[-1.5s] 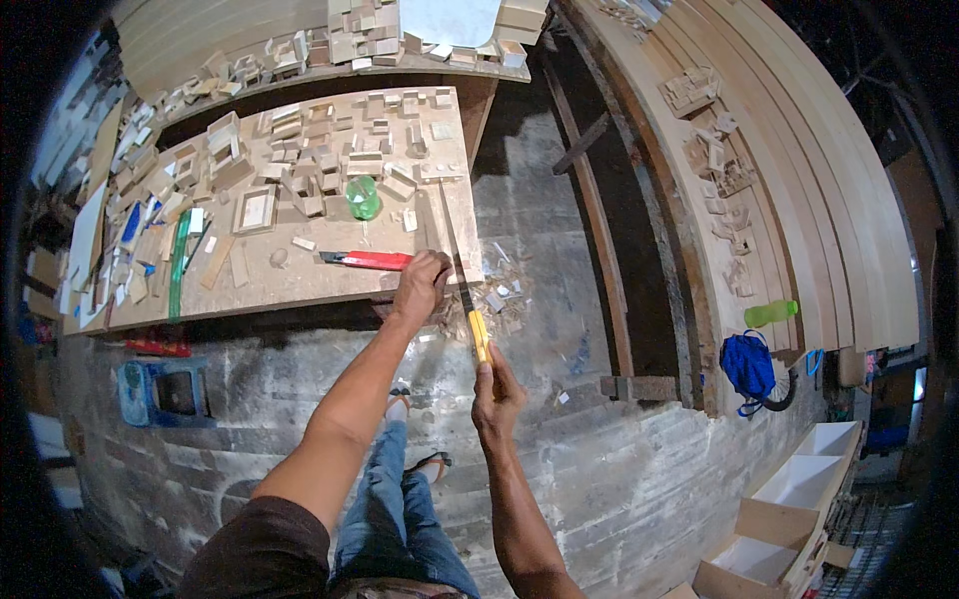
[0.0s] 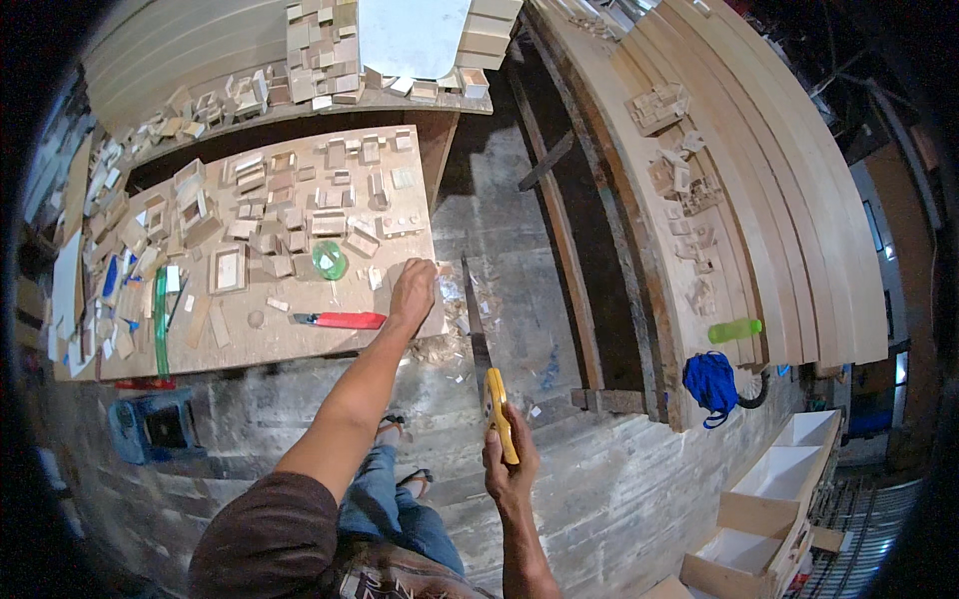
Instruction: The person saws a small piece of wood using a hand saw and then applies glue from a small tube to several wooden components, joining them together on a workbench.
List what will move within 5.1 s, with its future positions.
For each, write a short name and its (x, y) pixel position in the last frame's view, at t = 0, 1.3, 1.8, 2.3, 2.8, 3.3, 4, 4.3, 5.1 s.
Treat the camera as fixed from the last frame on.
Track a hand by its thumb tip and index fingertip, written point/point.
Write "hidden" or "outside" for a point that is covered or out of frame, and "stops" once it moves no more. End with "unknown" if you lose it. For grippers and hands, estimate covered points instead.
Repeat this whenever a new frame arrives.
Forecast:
hand saw with yellow handle: (485, 359) (458, 320) (451, 314) (449, 287) (448, 276) (446, 261) (450, 262) (480, 278) (514, 332)
small thin wood piece: (436, 271) (431, 271) (431, 269) (433, 269) (434, 270) hidden hidden hidden (347, 382)
left hand: (431, 276)/(433, 275) (420, 285)/(427, 279) (419, 286)/(427, 279) (427, 289)/(433, 277) (429, 286)/(432, 275) (424, 284)/(433, 276) (429, 286)/(434, 273) (426, 285)/(433, 278) (350, 384)/(351, 374)
right hand: (492, 432)/(509, 406) (474, 396)/(484, 374) (467, 390)/(473, 369) (461, 347)/(468, 326) (465, 330)/(470, 316) (458, 293)/(463, 283) (459, 282)/(467, 277) (506, 325)/(509, 318) (543, 397)/(543, 362)

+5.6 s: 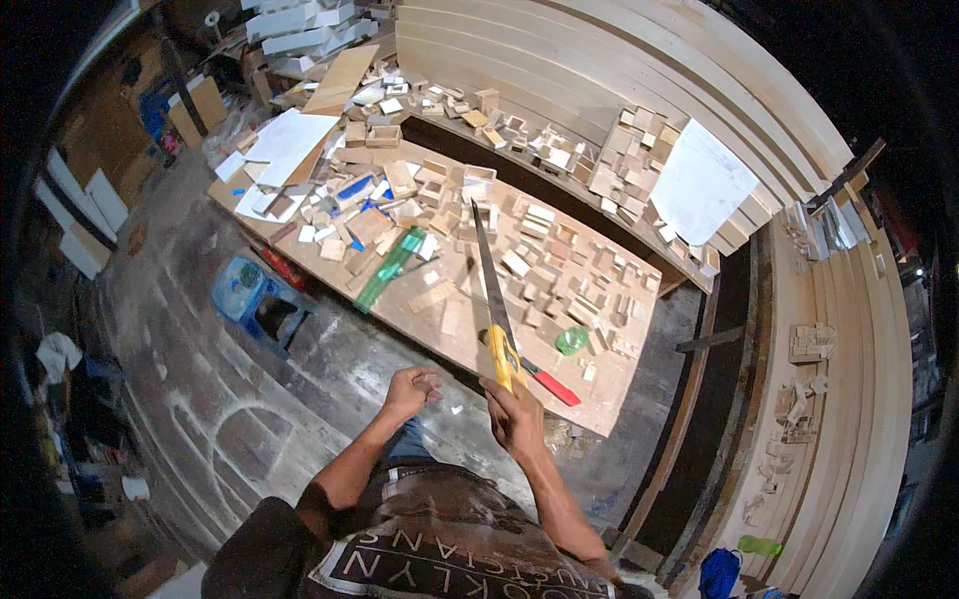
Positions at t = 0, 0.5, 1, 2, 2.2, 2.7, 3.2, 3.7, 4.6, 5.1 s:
hand saw with yellow handle: (494, 307) (416, 218) (407, 214) (414, 220) stops
small thin wood piece: (433, 385) (378, 323) (373, 333) (536, 384) (524, 369) (494, 353) (495, 352) (492, 346) stops
left hand: (432, 380)/(436, 373) (373, 322)/(376, 319) (374, 333)/(377, 331) (489, 355)/(500, 343) (482, 353)/(491, 336) (478, 360)/(489, 344) (475, 357)/(492, 345) (484, 345)/(486, 346) (485, 355)/(488, 344) (492, 359)/(489, 346)
right hand: (494, 398)/(486, 382) (412, 272)/(412, 268) (410, 285)/(406, 257) (534, 392)/(534, 387) (534, 373)/(532, 371) (504, 359)/(505, 351) (496, 360)/(497, 354) (493, 354)/(492, 354) (485, 352)/(491, 353) (492, 348)/(496, 352)

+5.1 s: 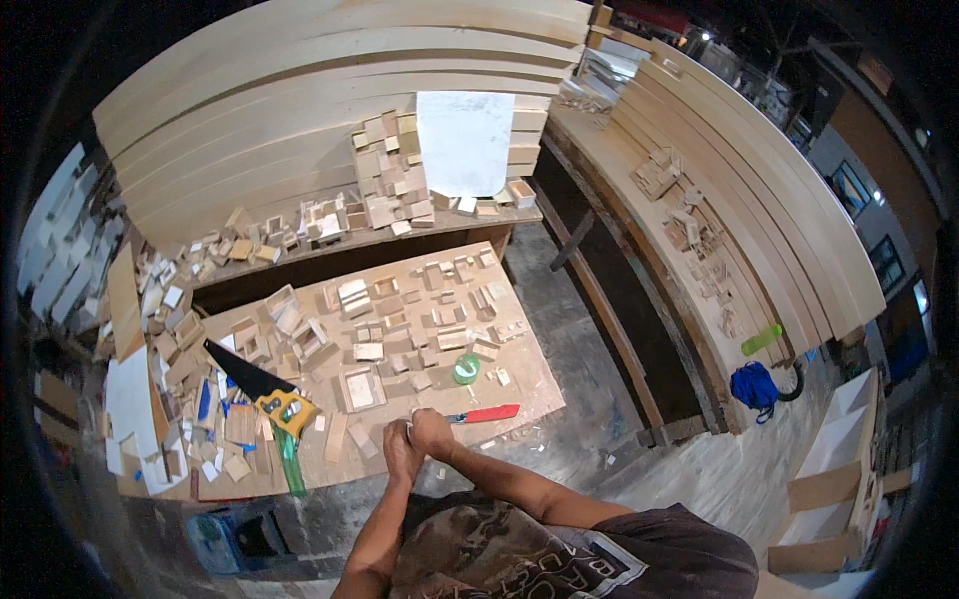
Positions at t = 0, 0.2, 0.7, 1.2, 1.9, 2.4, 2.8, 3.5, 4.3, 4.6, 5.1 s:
right hand: (412, 425)/(418, 424) (410, 426)/(418, 425) (411, 433)/(416, 431) (410, 430)/(415, 427) (434, 429)/(432, 424) (420, 430)/(426, 432) (419, 427)/(427, 430) (427, 424)/(432, 424) stops

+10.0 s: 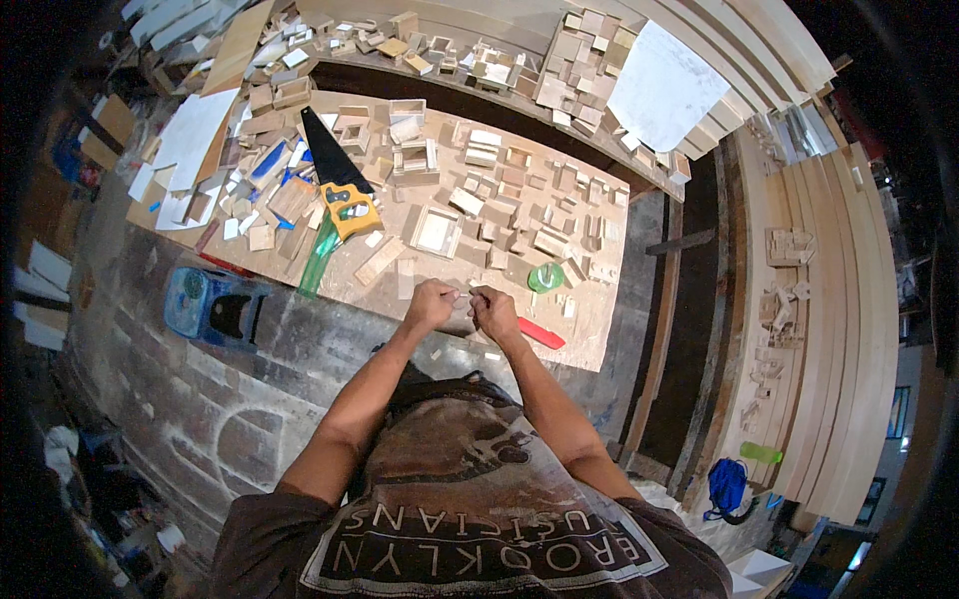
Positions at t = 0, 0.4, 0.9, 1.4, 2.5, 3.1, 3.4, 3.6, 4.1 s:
red utility knife: (536, 331) (536, 331) (536, 331) (536, 331) (483, 315) (475, 313) stops
right hand: (476, 297)/(472, 292) (465, 298)/(463, 290) (464, 297)/(462, 295) (485, 294)/(484, 288) (482, 318)/(480, 323) (474, 317)/(474, 321) stops

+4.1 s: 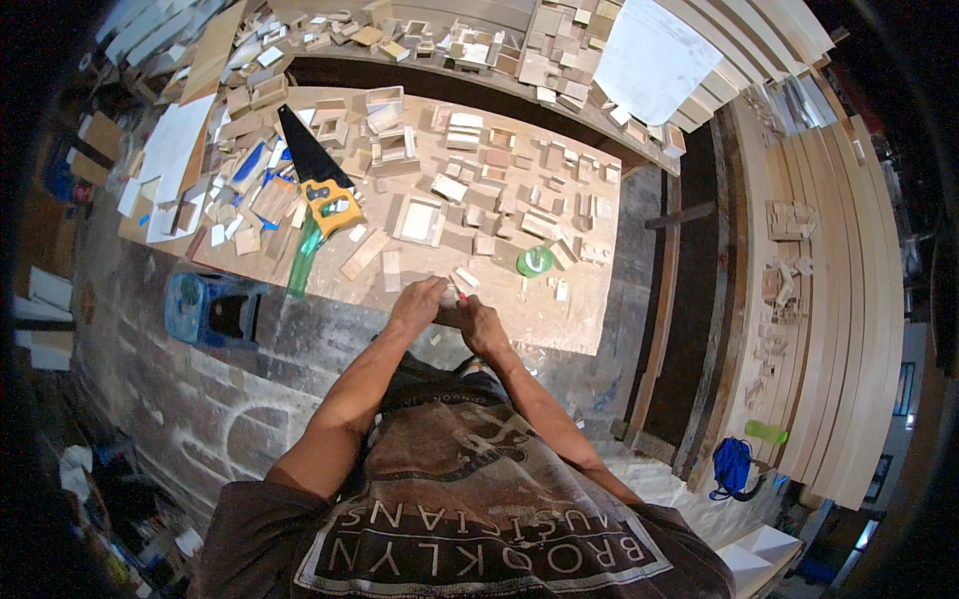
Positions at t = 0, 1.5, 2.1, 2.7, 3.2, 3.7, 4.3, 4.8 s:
red utility knife: (462, 299) (460, 303) (488, 300) (475, 306) (480, 318) (462, 317) stops
left hand: (436, 293)/(443, 284) (436, 294)/(443, 286) (444, 286)/(450, 279) (454, 300)/(457, 293) (440, 287)/(441, 283) (446, 292)/(448, 290) stops
right hand: (462, 304)/(465, 307) (463, 311)/(463, 311) (479, 292)/(474, 303) (461, 298)/(460, 308) (465, 313)/(465, 321) (461, 312)/(457, 329) (460, 311)/(459, 329) (461, 310)/(457, 320)

